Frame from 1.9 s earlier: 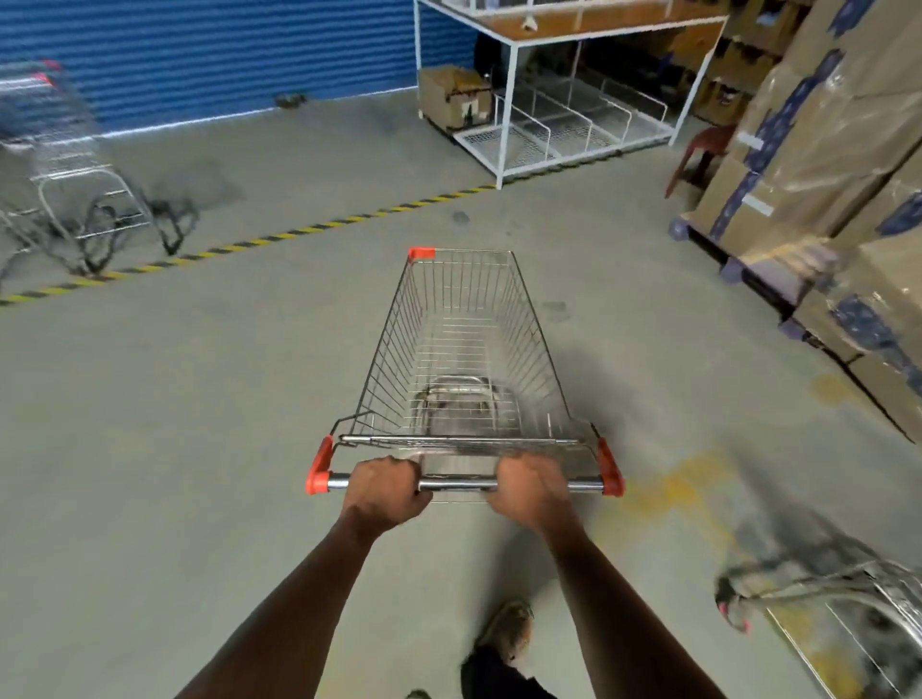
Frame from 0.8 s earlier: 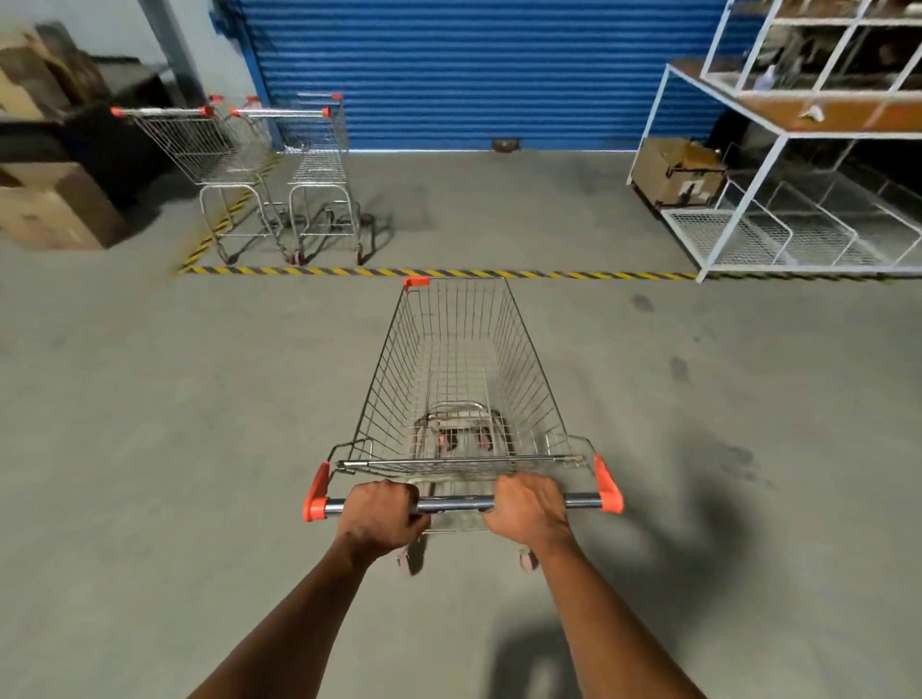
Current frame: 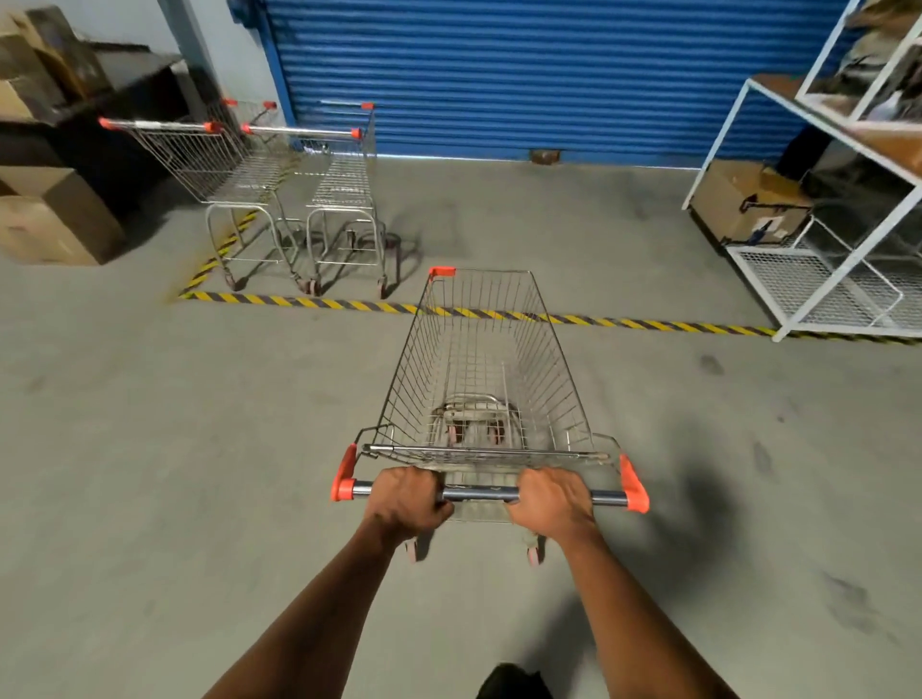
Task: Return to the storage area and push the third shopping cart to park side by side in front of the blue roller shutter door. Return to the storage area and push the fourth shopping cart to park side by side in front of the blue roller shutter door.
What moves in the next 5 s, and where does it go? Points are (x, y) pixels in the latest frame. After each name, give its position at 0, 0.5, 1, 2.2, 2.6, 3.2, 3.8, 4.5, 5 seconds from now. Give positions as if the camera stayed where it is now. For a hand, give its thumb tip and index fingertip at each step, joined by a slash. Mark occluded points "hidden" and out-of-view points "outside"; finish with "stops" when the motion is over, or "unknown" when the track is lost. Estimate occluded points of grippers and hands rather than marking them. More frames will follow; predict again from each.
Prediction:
wire shopping cart with orange trim: (483, 386) (457, 243) (440, 172) (425, 92) (427, 87) (427, 89) (420, 70) (418, 103) hidden
left hand: (451, 500)/(427, 496) (432, 326)/(415, 327) (421, 241)/(408, 246) (410, 139)/(403, 144) (409, 136)/(403, 139) (408, 134)/(403, 137) (428, 126)/(428, 118) (538, 158)/(547, 153) (687, 320)/(710, 323)
right hand: (508, 498)/(526, 498) (472, 325)/(486, 328) (454, 239)/(466, 242) (436, 143)/(443, 146) (437, 139)/(442, 142) (434, 142)/(442, 145) (458, 133)/(461, 120) (562, 180)/(579, 172) (704, 363)/(741, 366)

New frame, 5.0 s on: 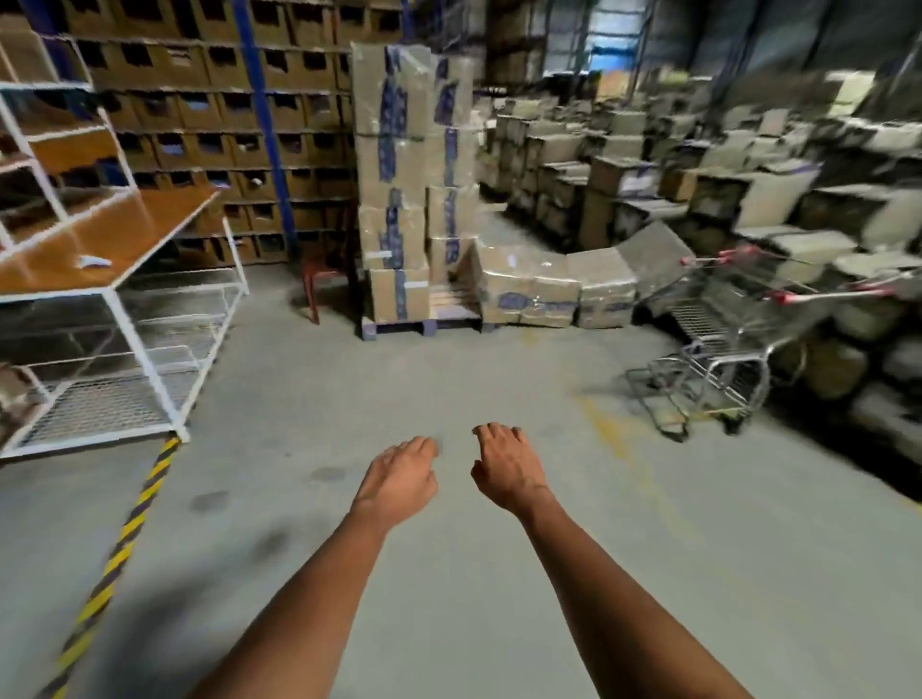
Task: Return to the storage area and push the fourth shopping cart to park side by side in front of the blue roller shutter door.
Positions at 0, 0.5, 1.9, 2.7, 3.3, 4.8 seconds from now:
wire shopping cart with orange trim: (728, 324) (728, 324) (728, 324) (723, 322) (725, 326) (729, 400)
left hand: (427, 473)/(432, 455) (660, 421)/(667, 410) (844, 293)/(842, 285) (833, 299)/(805, 302) (845, 310)/(830, 312) outside
right hand: (483, 465)/(481, 439) (733, 431)/(731, 411) (866, 295)/(864, 292) (838, 300)/(840, 301) (861, 308)/(862, 310) (920, 352)/outside

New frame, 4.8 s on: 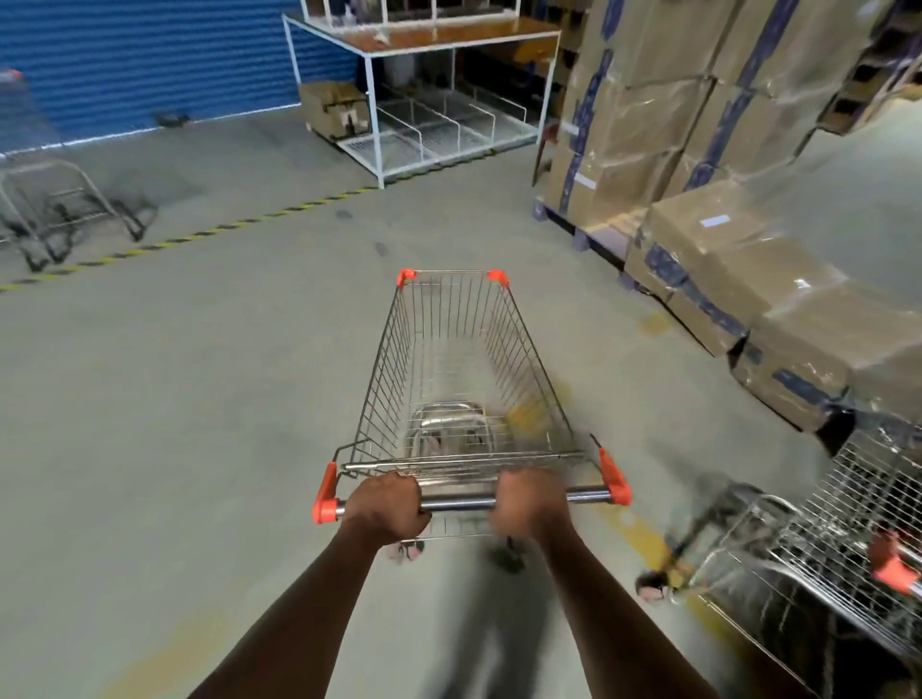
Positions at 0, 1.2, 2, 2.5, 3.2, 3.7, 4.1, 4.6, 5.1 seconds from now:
wire shopping cart with orange trim: (458, 392) (305, 292) (230, 207) (198, 166) (171, 130) (154, 114) (146, 106) (135, 98) (125, 96)
left hand: (427, 509)/(409, 503) (311, 345)/(299, 356) (226, 221)/(218, 231) (185, 166)/(180, 174) (159, 117)/(152, 125) (140, 95)/(134, 101) (124, 82)/(120, 89) (110, 65)/(107, 78) (98, 66)/(93, 73)
right hand: (498, 508)/(510, 510) (358, 327)/(365, 324) (267, 210)/(272, 211) (220, 158)/(223, 157) (188, 111)/(194, 114) (168, 89)/(171, 90) (150, 78)/(156, 81) (137, 67)/(142, 71) (124, 63)/(128, 66)

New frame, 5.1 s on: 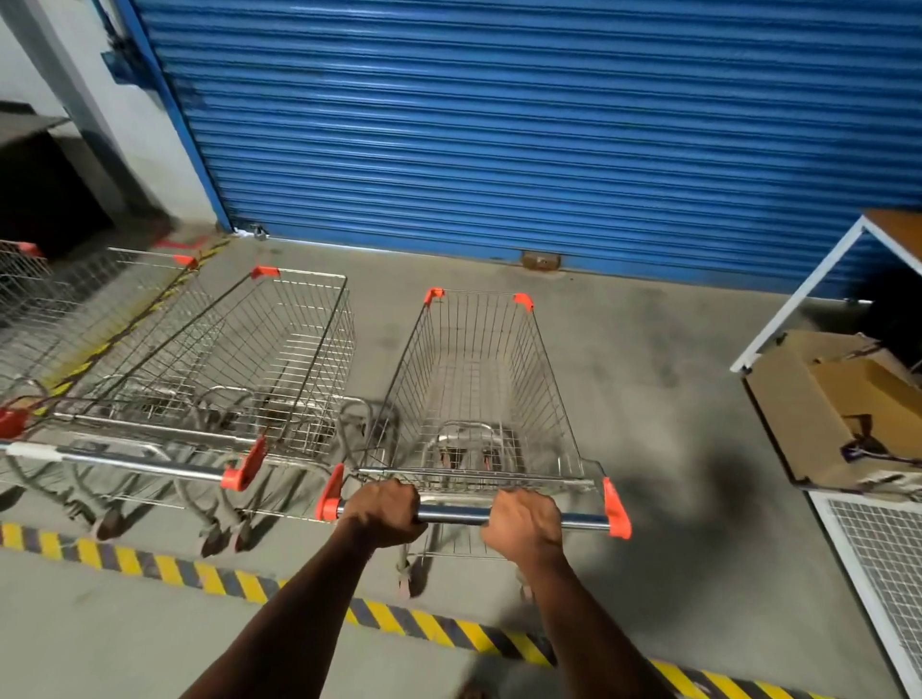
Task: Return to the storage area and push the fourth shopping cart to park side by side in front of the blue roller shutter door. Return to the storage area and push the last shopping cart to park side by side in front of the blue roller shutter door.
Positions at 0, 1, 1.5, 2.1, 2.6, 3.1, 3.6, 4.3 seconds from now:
wire shopping cart with orange trim: (474, 408) (450, 407) (444, 406) (445, 397) (436, 443) (436, 443) hidden hidden
left hand: (424, 516)/(407, 507) (346, 500)/(333, 493) (344, 502)/(331, 494) (359, 515)/(351, 487) (478, 608)/(493, 590) outside unknown
right hand: (498, 520)/(505, 523) (417, 507)/(429, 506) (409, 509)/(424, 506) (417, 527)/(432, 498) (510, 644)/(525, 615) unknown

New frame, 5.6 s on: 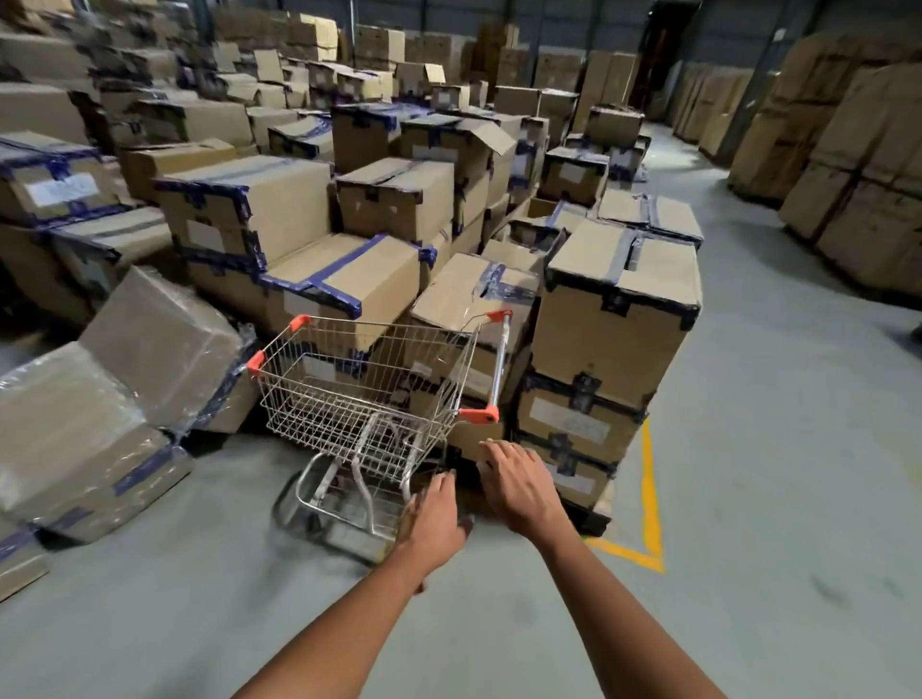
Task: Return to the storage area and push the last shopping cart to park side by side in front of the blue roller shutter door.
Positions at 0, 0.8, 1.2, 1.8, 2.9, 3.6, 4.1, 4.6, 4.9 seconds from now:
wire shopping cart with orange trim: (377, 401) (363, 402) (361, 408) (354, 454) outside outside hidden hidden hidden
left hand: (472, 517)/(451, 474) (507, 378)/(483, 370) (500, 394)/(484, 405) (537, 425)/(519, 447) (651, 584)/(672, 617) outside outside unknown
right hand: (482, 463)/(484, 452) (487, 349)/(490, 356) (498, 380)/(483, 380) (529, 411)/(521, 404) (569, 518)/(559, 514) outside outside unknown

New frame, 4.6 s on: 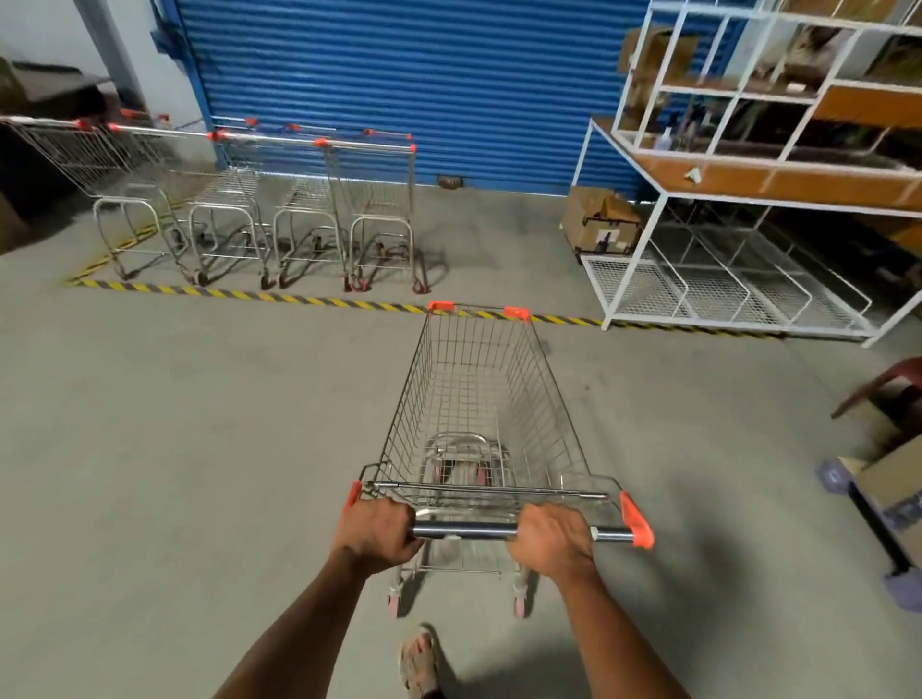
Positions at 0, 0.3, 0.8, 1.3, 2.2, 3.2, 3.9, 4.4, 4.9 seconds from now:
wire shopping cart with orange trim: (480, 421) (482, 326) (495, 235) (494, 190) (481, 145) (476, 133) (476, 135) (475, 135) (465, 133)
left hand: (423, 531)/(397, 532) (438, 403)/(421, 407) (464, 284)/(450, 289) (470, 226)/(458, 230) (463, 172)/(454, 176) (457, 157)/(449, 161) (457, 156)/(449, 161) (456, 155)/(448, 160) (445, 154)/(438, 159)
right hand: (519, 538)/(530, 541) (515, 410)/(523, 411) (517, 286)/(522, 289) (515, 226)/(519, 230) (499, 171)/(499, 175) (487, 158)/(489, 161) (486, 162)/(488, 166) (483, 161)/(486, 165) (474, 160)/(477, 164)

